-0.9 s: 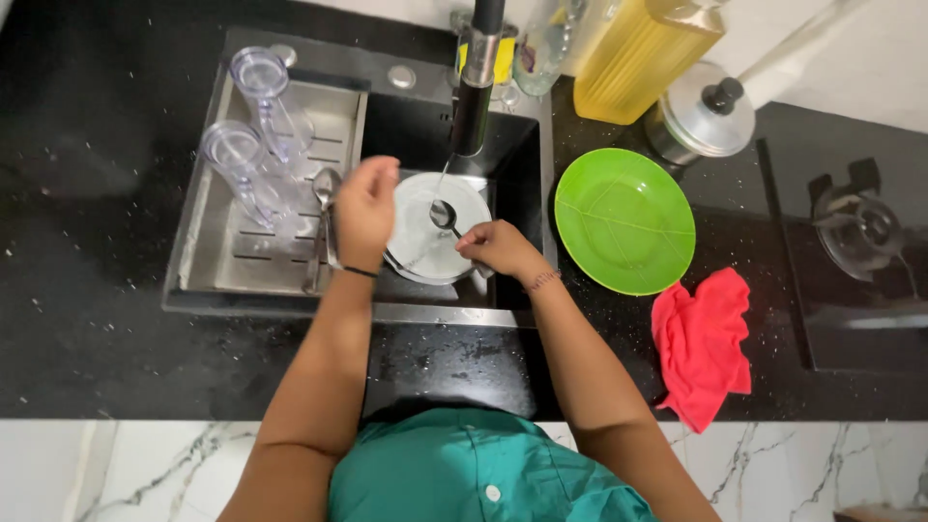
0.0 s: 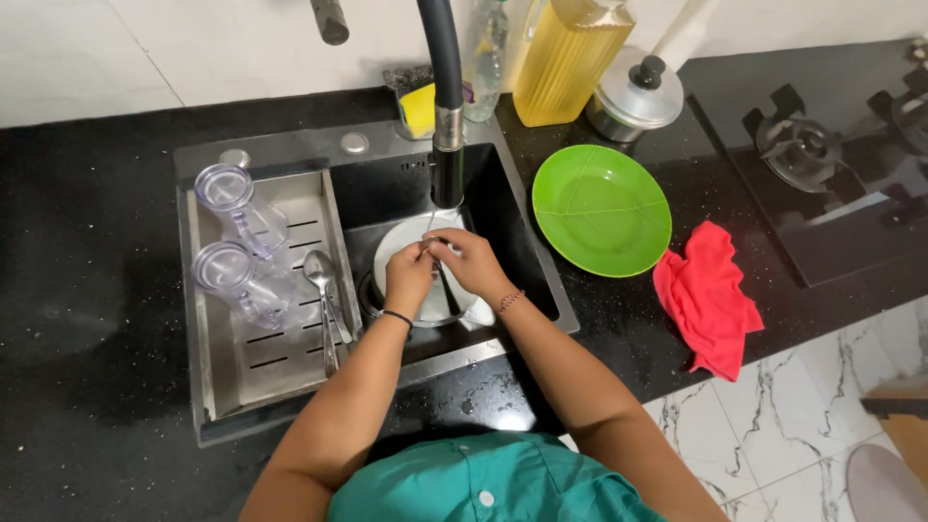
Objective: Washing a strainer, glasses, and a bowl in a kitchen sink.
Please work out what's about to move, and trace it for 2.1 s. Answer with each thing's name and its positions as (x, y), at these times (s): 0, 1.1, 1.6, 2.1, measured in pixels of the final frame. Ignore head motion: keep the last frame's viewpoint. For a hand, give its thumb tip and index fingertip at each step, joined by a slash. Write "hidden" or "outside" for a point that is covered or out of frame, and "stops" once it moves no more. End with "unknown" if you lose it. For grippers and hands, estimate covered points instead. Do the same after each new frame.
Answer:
right hand: (431, 250)/(429, 236) (429, 270)/(427, 276) stops

